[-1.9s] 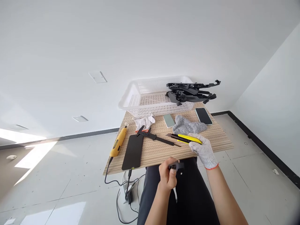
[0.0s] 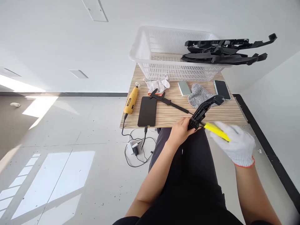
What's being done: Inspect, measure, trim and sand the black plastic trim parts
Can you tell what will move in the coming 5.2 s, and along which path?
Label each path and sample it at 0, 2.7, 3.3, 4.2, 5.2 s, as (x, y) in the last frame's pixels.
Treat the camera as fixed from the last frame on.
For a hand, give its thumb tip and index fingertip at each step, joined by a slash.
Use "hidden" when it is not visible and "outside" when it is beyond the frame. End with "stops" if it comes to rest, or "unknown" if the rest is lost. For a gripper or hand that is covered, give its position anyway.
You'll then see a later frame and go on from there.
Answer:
long black plastic trim part: (199, 115) (191, 113) stops
yellow utility knife: (215, 131) (220, 129) (213, 123) (204, 122) (212, 128)
left hand: (199, 127)/(194, 121) (187, 124)/(188, 126) stops
right hand: (215, 128)/(221, 119) (213, 126)/(216, 118) (210, 123)/(215, 115) (207, 122)/(212, 112) (212, 124)/(218, 114)

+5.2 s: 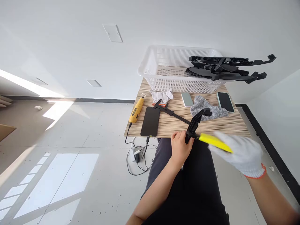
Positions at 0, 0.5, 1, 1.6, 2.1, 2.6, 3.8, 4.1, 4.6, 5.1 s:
long black plastic trim part: (194, 125) (195, 126) (193, 127) (190, 135) (173, 175) (163, 133) (114, 113) (104, 120) (111, 112) (123, 101)
yellow utility knife: (213, 142) hidden hidden (210, 112) (216, 115) stops
green and white sanding block: (187, 100) (187, 100) (187, 100) (187, 100) (187, 100) (187, 100) (186, 99) (203, 102) (195, 118) (195, 116)
left hand: (189, 136)/(189, 138) (190, 137)/(188, 136) (190, 140)/(186, 131) (188, 143)/(186, 138) (186, 156)/(184, 164) (195, 132)/(189, 138) (180, 118)/(175, 121) (176, 118)/(171, 121) (178, 116)/(175, 115) (175, 115)/(179, 120)

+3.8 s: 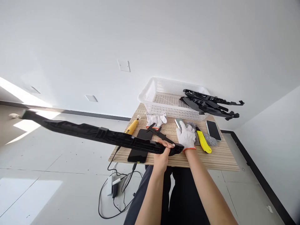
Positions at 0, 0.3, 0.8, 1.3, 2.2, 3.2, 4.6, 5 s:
long black plastic trim part: (107, 136) (95, 143) (104, 135) (119, 125) (122, 122) stops
green and white sanding block: (179, 124) (193, 130) (186, 145) (186, 143) (180, 154) (181, 153) (180, 157) (186, 149)
left hand: (172, 145)/(167, 147) (167, 144)/(163, 147) (170, 142)/(167, 141) (167, 142)/(170, 146) stops
right hand: (178, 129)/(181, 122) (195, 132)/(194, 130) (190, 143)/(192, 135) (190, 141)/(191, 133) (187, 144)/(187, 138) (190, 142)/(190, 138) (186, 145)/(186, 141) (193, 142)/(192, 139)

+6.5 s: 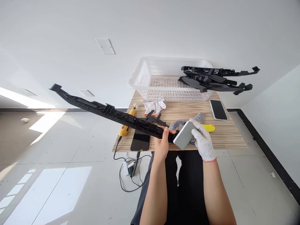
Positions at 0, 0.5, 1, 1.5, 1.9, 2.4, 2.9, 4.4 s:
long black plastic trim part: (112, 114) (110, 112) (108, 112) (108, 112) (113, 117) (129, 105) (123, 121) (121, 123)
green and white sanding block: (185, 135) (184, 133) (185, 134) (185, 135) (192, 130) (207, 120) (192, 123) (182, 132)
left hand: (167, 127)/(169, 131) (170, 127)/(173, 133) (169, 127)/(172, 132) (170, 128)/(173, 132) (156, 134)/(170, 132) (168, 128)/(166, 121) (166, 129)/(164, 121) (168, 128)/(168, 122)
right hand: (194, 129)/(192, 120) (192, 128)/(192, 119) (192, 128)/(191, 121) (192, 129)/(191, 121) (200, 126)/(200, 117) (196, 127)/(199, 131) (196, 128)/(195, 123) (180, 149)/(177, 122)

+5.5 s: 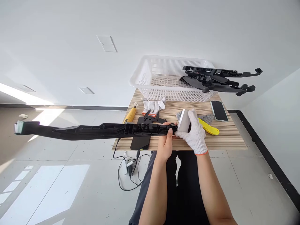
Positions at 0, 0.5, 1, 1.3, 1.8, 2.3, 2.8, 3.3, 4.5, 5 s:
long black plastic trim part: (112, 131) (113, 127) (122, 123) (135, 111) (135, 111) (138, 108) (140, 107) (139, 108) (135, 110) (134, 111)
green and white sanding block: (184, 122) (186, 129) (196, 118) (184, 134) (178, 143) (179, 146) (179, 146) (181, 143) (188, 131) (186, 134)
left hand: (169, 129)/(170, 123) (169, 129)/(170, 124) (155, 129)/(161, 127) (159, 132)/(169, 129) (156, 133)/(166, 129) (160, 132)/(169, 130) (160, 131)/(170, 130) stops
right hand: (174, 133)/(186, 112) (185, 127)/(197, 110) (202, 121)/(202, 116) (192, 129)/(188, 126) (184, 132)/(182, 124) (184, 132)/(182, 123) (184, 133)/(183, 124) (187, 130)/(187, 122) (190, 129)/(192, 120) (187, 131)/(186, 121)

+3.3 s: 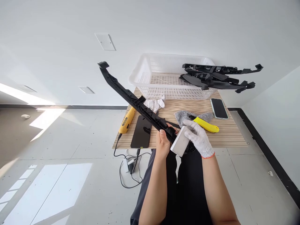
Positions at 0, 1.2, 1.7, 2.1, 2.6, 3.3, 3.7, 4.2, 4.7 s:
long black plastic trim part: (139, 106) (135, 108) (134, 109) (135, 107) (134, 108) (133, 109) (133, 109) (135, 108) (140, 104)
green and white sanding block: (181, 141) (188, 129) (186, 131) (181, 139) (180, 139) (192, 120) (193, 122) (179, 141) (176, 150)
left hand: (160, 128)/(171, 128) (160, 128)/(169, 127) (161, 127)/(169, 128) (162, 126)/(170, 127) (160, 126)/(169, 127) (157, 125)/(166, 126) (156, 125)/(166, 125) (156, 127)/(167, 126) (177, 129)/(176, 122)
right hand: (187, 128)/(187, 120) (190, 126)/(192, 118) (187, 129)/(186, 119) (186, 131)/(185, 122) (186, 129)/(185, 121) (192, 127)/(196, 118) (196, 128)/(197, 121) (187, 131)/(184, 122) (179, 142)/(175, 129)

